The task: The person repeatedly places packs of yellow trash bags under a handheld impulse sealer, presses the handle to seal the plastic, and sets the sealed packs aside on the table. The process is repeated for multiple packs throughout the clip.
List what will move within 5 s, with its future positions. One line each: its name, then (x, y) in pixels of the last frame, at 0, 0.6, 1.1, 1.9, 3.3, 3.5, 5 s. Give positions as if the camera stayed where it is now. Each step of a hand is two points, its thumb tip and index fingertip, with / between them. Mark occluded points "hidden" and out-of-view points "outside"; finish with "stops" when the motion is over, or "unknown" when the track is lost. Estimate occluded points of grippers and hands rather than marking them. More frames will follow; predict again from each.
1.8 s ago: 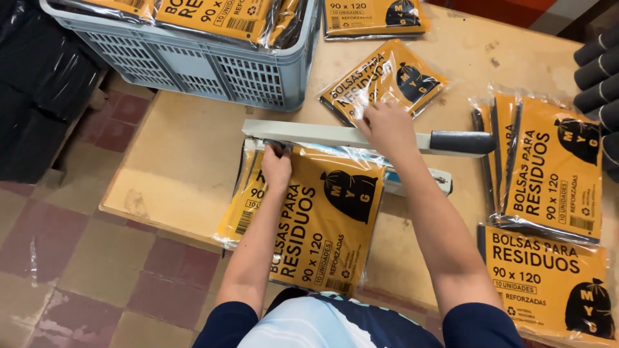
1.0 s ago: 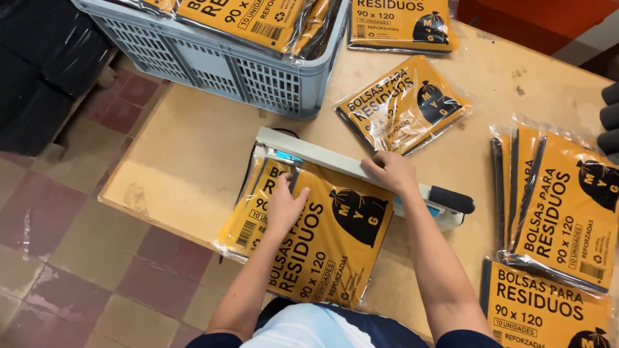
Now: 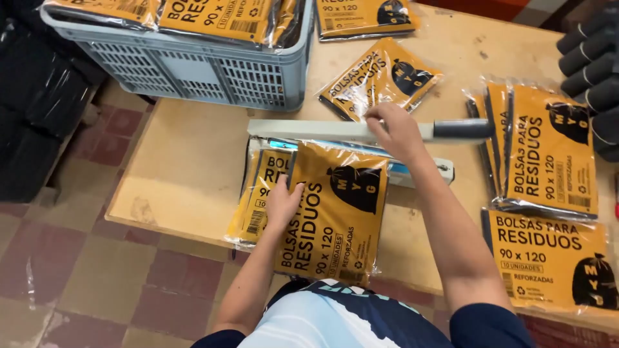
yellow trash bag pack: (334, 213) (363, 225) (421, 241) (508, 285) hidden hidden (545, 253)
left hand: (302, 184)/(290, 179) (326, 207)/(326, 199) (352, 181)/(364, 176) (454, 196)/(459, 188) (347, 201)/(335, 203) (351, 200)/(337, 203) (389, 251)/(352, 182)
right hand: (367, 123)/(368, 122) (388, 228)/(393, 220) (442, 245)/(444, 235) (528, 313)/(537, 309) (419, 78)/(431, 89) (411, 82)/(429, 88) unknown

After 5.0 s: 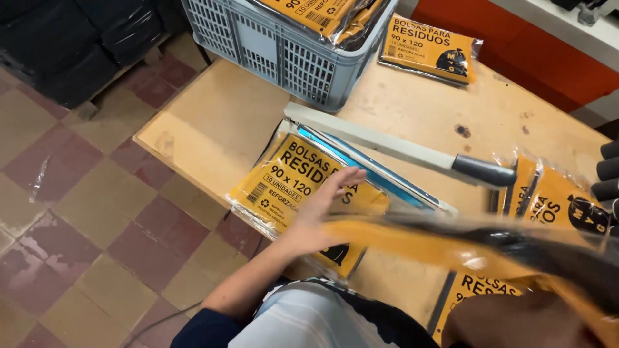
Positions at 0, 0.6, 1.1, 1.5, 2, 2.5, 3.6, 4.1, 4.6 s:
yellow trash bag pack: hidden (321, 220) (327, 212) (326, 212) (330, 208) (329, 211) (333, 202) (335, 201) (335, 210)
impulse sealer arm with black handle: (399, 146) (399, 146) (399, 146) (399, 146) (399, 146) (393, 149) (372, 163) (371, 164) (380, 162)
left hand: (365, 240)/(356, 170) (300, 182)/(296, 176) (304, 161)/(303, 161) (309, 143)/(307, 145) (312, 140)/(315, 139) (310, 141)/(307, 140) (310, 178)/(293, 172) (309, 179)/(297, 173) (313, 183)/(296, 173)

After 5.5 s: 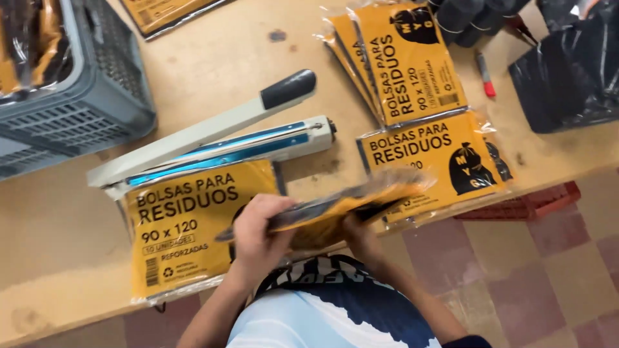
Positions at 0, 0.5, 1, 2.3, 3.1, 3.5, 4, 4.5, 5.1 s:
yellow trash bag pack: (329, 215) (444, 147) (449, 123) stops
yellow trash bag pack: (174, 12) (174, 12) (174, 12) outside (257, 78) outside hidden (216, 238) (227, 228)
left hand: (298, 215)/(291, 206) (267, 188)/(261, 177) (232, 190)/(226, 188) (230, 32)/(230, 36) (218, 35)/(211, 40) outside unknown
right hand: (344, 214)/(339, 207) (437, 183)/(445, 187) (354, 89)/(354, 85) (311, 87)/(305, 79) (305, 85)/(300, 77) (304, 70)/(300, 69) (254, 107)/(262, 40) (251, 199)/(249, 191) (256, 155)/(259, 155)

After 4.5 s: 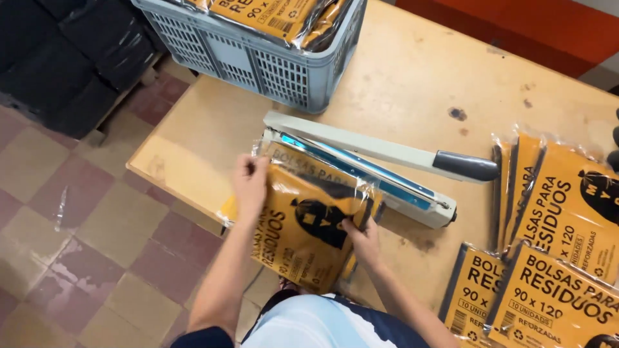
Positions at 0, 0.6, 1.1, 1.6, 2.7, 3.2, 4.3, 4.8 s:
yellow trash bag pack: (308, 227) (313, 225) (318, 218) (315, 215) (316, 212) (317, 211) (323, 235) (364, 277)
impulse sealer arm with black handle: (380, 149) (380, 149) (380, 149) (380, 149) (363, 158) (363, 158) (377, 149) (377, 149)
left hand: (265, 159)/(262, 163) (285, 160)/(289, 162) (288, 150)/(290, 147) (290, 146)/(291, 144) (301, 172)/(286, 170) (303, 179)/(282, 172) (315, 217)/(309, 211) (332, 254)/(336, 250)
right hand: (343, 220)/(346, 212) (371, 191)/(371, 192) (387, 179)/(392, 178) (369, 161)/(368, 161) (361, 147)/(366, 153) (361, 149)/(368, 156) (356, 194)/(364, 171) (405, 267)/(425, 284)

